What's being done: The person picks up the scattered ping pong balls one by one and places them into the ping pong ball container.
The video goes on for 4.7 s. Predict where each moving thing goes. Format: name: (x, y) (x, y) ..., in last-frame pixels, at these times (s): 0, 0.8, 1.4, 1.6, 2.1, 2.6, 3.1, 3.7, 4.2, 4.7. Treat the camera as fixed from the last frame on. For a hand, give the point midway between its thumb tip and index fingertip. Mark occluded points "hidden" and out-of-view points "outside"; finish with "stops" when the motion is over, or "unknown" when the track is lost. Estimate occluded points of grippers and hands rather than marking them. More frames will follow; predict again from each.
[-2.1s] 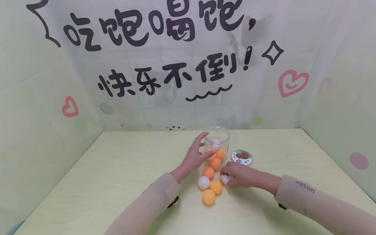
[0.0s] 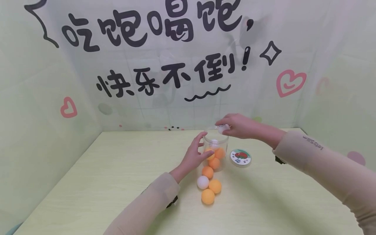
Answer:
white ping pong ball with logo: (223, 129) (220, 153) stops
white ping pong ball: (203, 182) (203, 182) (203, 182) (203, 182) (203, 182) (203, 182) (203, 182) (202, 184) (198, 182) (196, 176)
left hand: (205, 141) (205, 142) (205, 141) (205, 142) (205, 141) (205, 141) (198, 162) (199, 183) (197, 182) (194, 176)
right hand: (214, 130) (215, 133) (216, 137) stops

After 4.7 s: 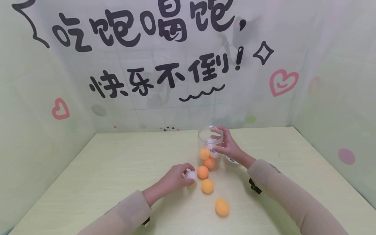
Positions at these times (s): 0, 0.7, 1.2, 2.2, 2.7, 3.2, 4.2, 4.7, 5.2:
white ping pong ball: (191, 176) (188, 140) (196, 123) (210, 126) (207, 136) (204, 145) stops
yellow-orange ping pong ball: (222, 208) (222, 208) (222, 208) (222, 208) (222, 208) (213, 211) (207, 197) (200, 160) (197, 139)
left hand: (189, 176) (187, 140) (193, 122) (207, 126) (212, 138) (212, 214) (204, 200) (199, 161) (195, 139)

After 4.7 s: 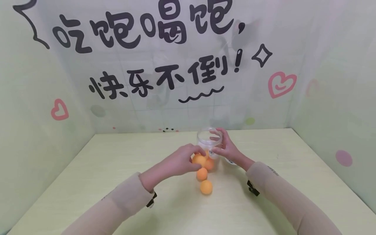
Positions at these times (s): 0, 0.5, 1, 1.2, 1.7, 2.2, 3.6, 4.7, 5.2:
yellow-orange ping pong ball: (199, 161) (196, 140) (197, 129) (202, 129) (207, 131) (215, 141) stops
left hand: (198, 162) (194, 140) (195, 128) (199, 128) (204, 130) (202, 131) (204, 190) (201, 197) (203, 190)

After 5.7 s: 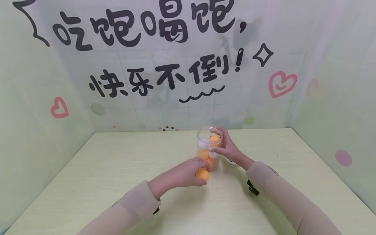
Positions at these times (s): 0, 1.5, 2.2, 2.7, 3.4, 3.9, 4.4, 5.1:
yellow-orange ping pong ball: (202, 175) (205, 126) (206, 135) stops
left hand: (202, 178) (204, 126) (202, 127) (199, 137) (199, 169) (201, 173) (200, 177) (200, 179)

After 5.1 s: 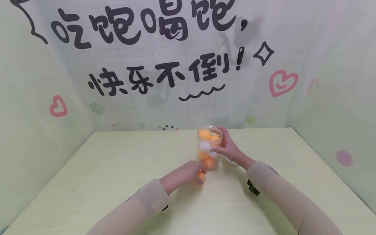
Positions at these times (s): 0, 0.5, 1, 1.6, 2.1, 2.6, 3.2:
deep orange ping pong ball: (200, 175) (197, 168) (195, 154) (194, 137) (204, 130) (208, 132) (212, 139)
left hand: (199, 178) (195, 171) (194, 157) (194, 139) (203, 130) (207, 132) (199, 131)

